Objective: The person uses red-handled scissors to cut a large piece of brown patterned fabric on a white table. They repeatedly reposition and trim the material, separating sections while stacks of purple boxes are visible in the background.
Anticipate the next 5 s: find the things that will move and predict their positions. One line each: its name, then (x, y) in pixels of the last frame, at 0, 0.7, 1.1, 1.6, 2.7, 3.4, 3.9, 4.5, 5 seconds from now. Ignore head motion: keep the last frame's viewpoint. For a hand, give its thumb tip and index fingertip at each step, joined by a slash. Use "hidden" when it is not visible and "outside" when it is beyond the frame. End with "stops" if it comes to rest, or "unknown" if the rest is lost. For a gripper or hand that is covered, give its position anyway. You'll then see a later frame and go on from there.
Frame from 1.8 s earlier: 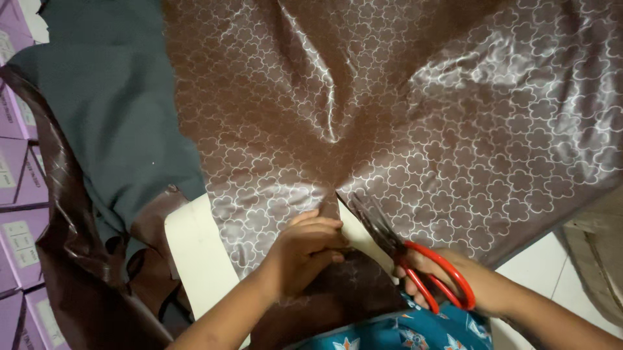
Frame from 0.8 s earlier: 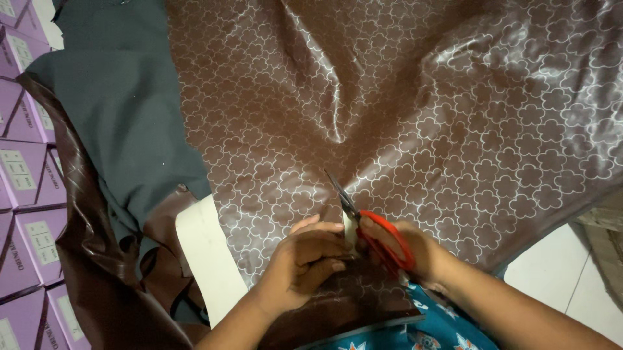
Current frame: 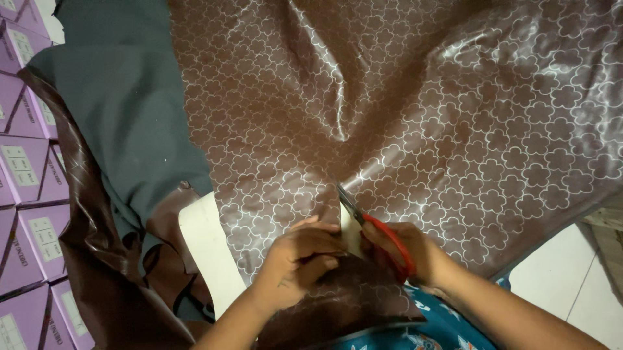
red-handled scissors: (370, 224) (363, 214) (363, 212) (352, 203) (347, 202) (347, 203) (337, 191) (336, 181) (340, 175)
brown flower-patterned fabric: (387, 136) (393, 131) (395, 127) (398, 124) (390, 130) (390, 129) (393, 122) (389, 116) (387, 112)
left hand: (335, 265)/(340, 251) (336, 261)/(340, 251) (331, 258)/(335, 249) (332, 265)/(336, 255) (326, 273)/(329, 266) (318, 269)/(321, 264) (319, 279)/(322, 271) (311, 293)/(317, 281) (313, 294)/(318, 282)
right hand: (367, 227)/(365, 249) (359, 209)/(354, 239) (358, 213)/(358, 239) (354, 196)/(346, 226) (348, 192)/(339, 224) (346, 197)/(339, 224) (334, 180)/(334, 221) (336, 174)/(330, 207) (342, 165)/(333, 193)

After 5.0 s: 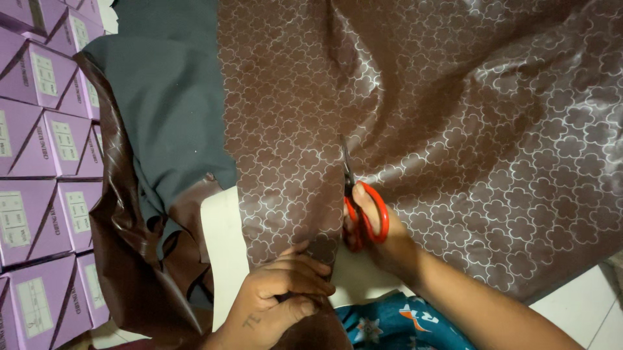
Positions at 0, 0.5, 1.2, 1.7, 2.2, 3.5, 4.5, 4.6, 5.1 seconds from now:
red-handled scissors: (355, 194) (360, 194) (362, 190) (363, 190) (364, 190) (357, 185) (359, 185) (359, 185) (365, 186)
brown flower-patterned fabric: (409, 144) (419, 139) (418, 131) (415, 134) (414, 137) (412, 133) (413, 133) (413, 133) (417, 126)
left hand: (315, 308)/(321, 297) (319, 214)/(316, 207) (347, 179)/(315, 139) (348, 180)/(315, 139) (347, 182)/(314, 140) (341, 173)/(314, 140) (333, 163)/(303, 133) (308, 150)/(271, 132) (250, 140)/(237, 143)
right hand: (358, 186)/(346, 211) (361, 185)/(356, 203) (366, 180)/(354, 184) (368, 179)/(359, 200) (369, 183)/(362, 207) (357, 175)/(355, 197) (355, 178)/(359, 204) stops

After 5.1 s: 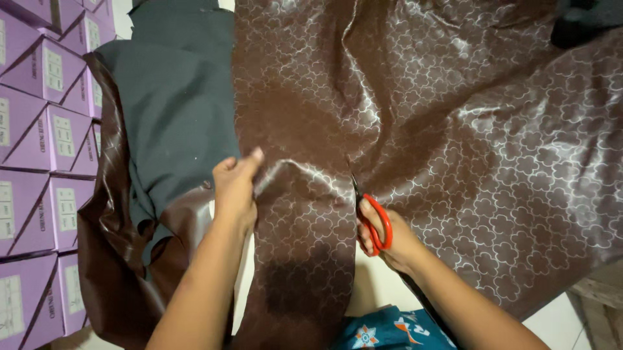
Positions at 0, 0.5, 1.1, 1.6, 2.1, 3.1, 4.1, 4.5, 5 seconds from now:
red-handled scissors: (365, 207) (403, 217) (592, 124) (541, 217) (598, 136) outside (619, 95) (581, 58) (402, 182)
brown flower-patterned fabric: (419, 154) (428, 143) (442, 106) (438, 120) (429, 138) (431, 133) (464, 123) (423, 119) (422, 132)
left hand: (256, 154)/(241, 157) (282, 147)/(289, 138) (386, 169)/(400, 171) (360, 173)/(371, 162) (229, 192)/(242, 191) (210, 184)/(220, 178) (194, 176)/(216, 159) (220, 241)/(210, 213) (332, 220)/(318, 173)
right hand: (364, 201)/(359, 227) (382, 238)/(382, 238) (580, 157)/(608, 146) (507, 216)/(530, 220) (588, 139)/(620, 130) outside outside (574, 99)/(587, 51) (392, 201)/(401, 177)

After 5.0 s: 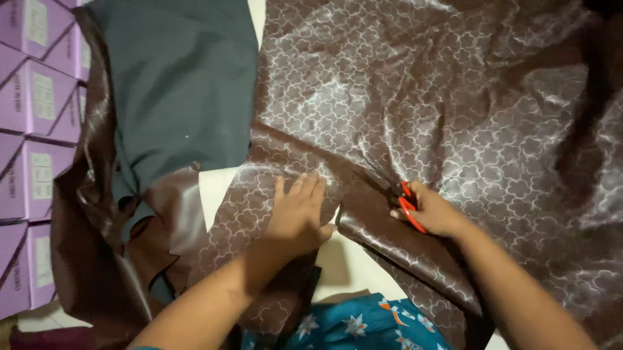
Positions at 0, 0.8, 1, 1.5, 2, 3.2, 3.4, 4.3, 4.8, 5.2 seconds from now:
red-handled scissors: (400, 195) (408, 257) (404, 279) (364, 257) (364, 252) (366, 257) (366, 251) (369, 250) (371, 250) (378, 249)
brown flower-patterned fabric: (428, 156) (413, 173) (409, 180) (405, 184) (401, 184) (400, 185) (400, 185) (404, 184) (417, 181) (411, 183)
left hand: (330, 228)/(321, 180) (337, 238)/(338, 226) (340, 237)/(340, 225) (341, 249)/(342, 235) (342, 263)/(346, 238) (350, 267)/(349, 244) (346, 274)/(347, 250) (351, 272)/(351, 256) (354, 265)/(355, 254) (346, 263)/(348, 251)
right hand: (388, 213)/(400, 191) (420, 245)/(388, 270) (413, 261)/(385, 301) (377, 243)/(349, 274) (375, 244)/(348, 265) (372, 249)/(351, 273) (373, 241)/(350, 267) (379, 240)/(355, 261) (383, 239)/(356, 262) (394, 234)/(363, 271)

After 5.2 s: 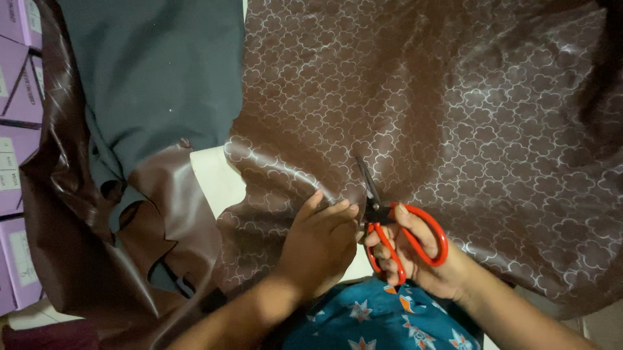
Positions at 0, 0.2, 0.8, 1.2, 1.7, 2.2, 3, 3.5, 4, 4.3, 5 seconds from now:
red-handled scissors: (387, 222) (391, 220) (397, 215) (403, 209) (402, 208) (398, 213) (385, 224) (375, 222) (376, 219) (378, 220) (368, 226)
left hand: (355, 238)/(356, 226) (354, 237)/(357, 222) (350, 238)/(350, 226) (347, 240)/(347, 227) (345, 234)/(347, 224) (350, 229)/(347, 224) (337, 235)/(341, 222) (338, 232)/(342, 224) (341, 231)/(342, 224) (339, 230)/(342, 221) (345, 232)/(348, 224)
right hand: (404, 205)/(372, 246) (407, 201)/(378, 244) (406, 197)/(392, 235) (408, 194)/(401, 230) (408, 198)/(399, 231) (410, 197)/(392, 236) (405, 214)/(370, 245) (393, 202)/(356, 240) (390, 200)/(360, 238) (391, 200)/(365, 240) (377, 207)/(354, 242)

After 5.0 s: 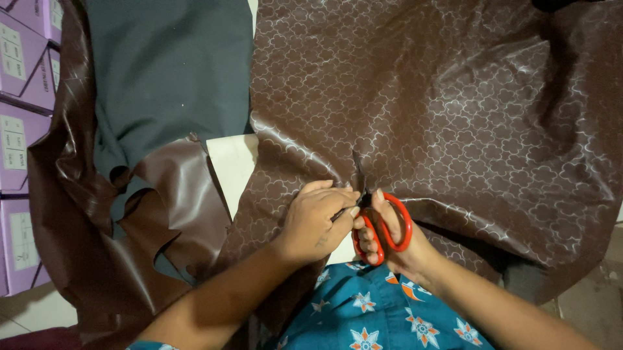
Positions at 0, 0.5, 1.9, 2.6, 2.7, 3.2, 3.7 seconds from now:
red-handled scissors: (372, 209) (371, 208) (373, 203) (375, 185) (375, 186) (373, 187) (369, 182)
brown flower-patterned fabric: (421, 139) (424, 137) (426, 136) (427, 137) (428, 137) (429, 137) (435, 134)
left hand: (353, 211)/(355, 205) (355, 208)/(355, 203) (349, 210)/(356, 199) (353, 215)/(358, 208) (359, 217)/(363, 213) (361, 220)/(352, 221) (345, 167)/(338, 140)
right hand: (381, 190)/(359, 226) (377, 191)/(360, 227) (374, 188)/(360, 220) (383, 169)/(369, 203) (381, 174)/(364, 192) (375, 177)/(366, 199) (371, 168)/(361, 197)

